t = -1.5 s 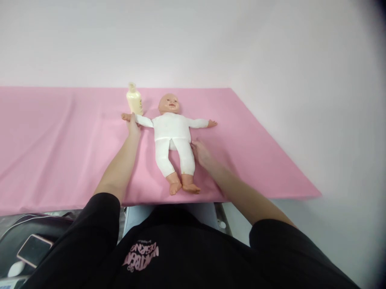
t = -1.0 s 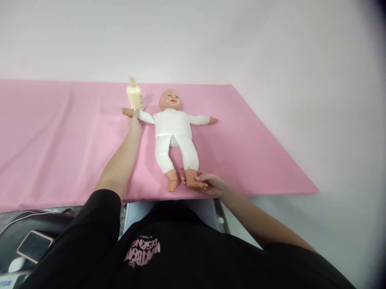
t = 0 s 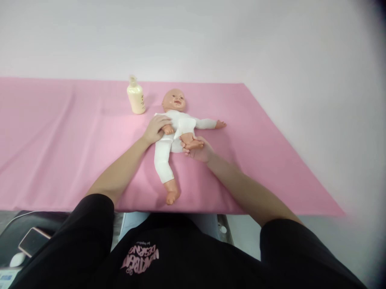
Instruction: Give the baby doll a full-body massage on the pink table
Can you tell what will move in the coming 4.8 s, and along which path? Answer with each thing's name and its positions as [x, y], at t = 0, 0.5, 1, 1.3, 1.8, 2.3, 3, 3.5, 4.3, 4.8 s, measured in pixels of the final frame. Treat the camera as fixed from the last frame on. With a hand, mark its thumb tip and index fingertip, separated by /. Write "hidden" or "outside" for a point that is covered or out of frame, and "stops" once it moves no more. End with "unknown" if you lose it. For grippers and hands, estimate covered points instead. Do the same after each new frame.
right hand: [190, 138]/[181, 138] [194, 140]/[182, 142] [210, 183]/[189, 181] [217, 188]/[190, 188] [214, 136]/[201, 147] [201, 128]/[194, 139] [208, 183]/[185, 176] [215, 150]/[197, 155] [203, 145]/[188, 149] [204, 180]/[185, 177]

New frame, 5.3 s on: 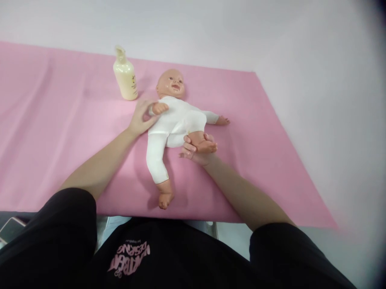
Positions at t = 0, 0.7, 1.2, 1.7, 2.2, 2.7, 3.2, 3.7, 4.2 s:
right hand: [204, 132]/[191, 140] [200, 136]/[183, 144] [194, 169]/[176, 172] [197, 124]/[187, 139] [195, 125]/[184, 141] [195, 178]/[172, 173] [198, 171]/[176, 165] [191, 133]/[189, 136] [196, 154]/[174, 154]

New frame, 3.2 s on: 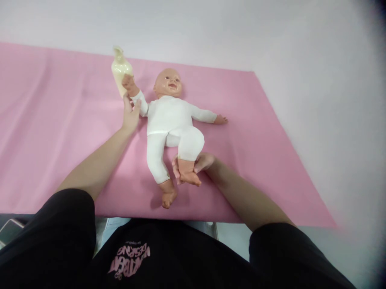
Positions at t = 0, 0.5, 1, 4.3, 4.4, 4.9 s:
left hand: [139, 100]/[134, 92] [161, 120]/[164, 109] [143, 102]/[140, 93] [140, 101]/[134, 91] [147, 107]/[141, 94] [163, 121]/[161, 112]
right hand: [197, 171]/[175, 166] [190, 133]/[188, 136] [195, 154]/[173, 154] [208, 163]/[186, 167] [208, 148]/[189, 154] [195, 126]/[185, 131]

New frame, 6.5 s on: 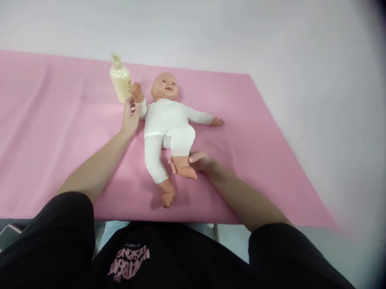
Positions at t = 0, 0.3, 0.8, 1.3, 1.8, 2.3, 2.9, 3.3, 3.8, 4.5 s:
left hand: [141, 103]/[137, 97] [126, 97]/[128, 100] [129, 97]/[128, 100] [137, 103]/[133, 96] [157, 121]/[158, 109] [159, 122]/[157, 109] [125, 98]/[126, 101] [121, 98]/[125, 103] [129, 99]/[127, 100] [157, 120]/[157, 111]
right hand: [189, 162]/[172, 164] [186, 175]/[169, 175] [189, 173]/[168, 175] [194, 159]/[172, 164] [191, 133]/[179, 141] [190, 135]/[176, 142] [195, 168]/[174, 173] [190, 182]/[170, 181] [199, 169]/[177, 172] [194, 133]/[181, 141]

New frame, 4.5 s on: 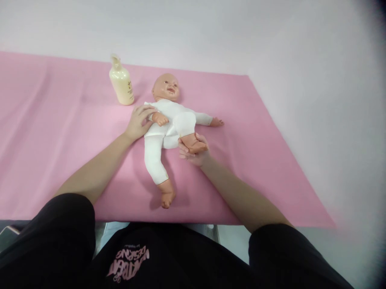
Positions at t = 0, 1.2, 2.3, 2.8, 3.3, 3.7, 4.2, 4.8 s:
left hand: [157, 121]/[157, 112] [134, 103]/[130, 100] [132, 102]/[130, 99] [149, 113]/[143, 101] [157, 122]/[156, 110] [156, 121]/[155, 109] [152, 118]/[149, 105] [133, 103]/[130, 100]
right hand: [194, 133]/[181, 141] [185, 172]/[171, 172] [188, 170]/[171, 171] [196, 140]/[181, 150] [193, 129]/[180, 142] [193, 133]/[179, 143] [192, 137]/[178, 146] [186, 170]/[170, 172]

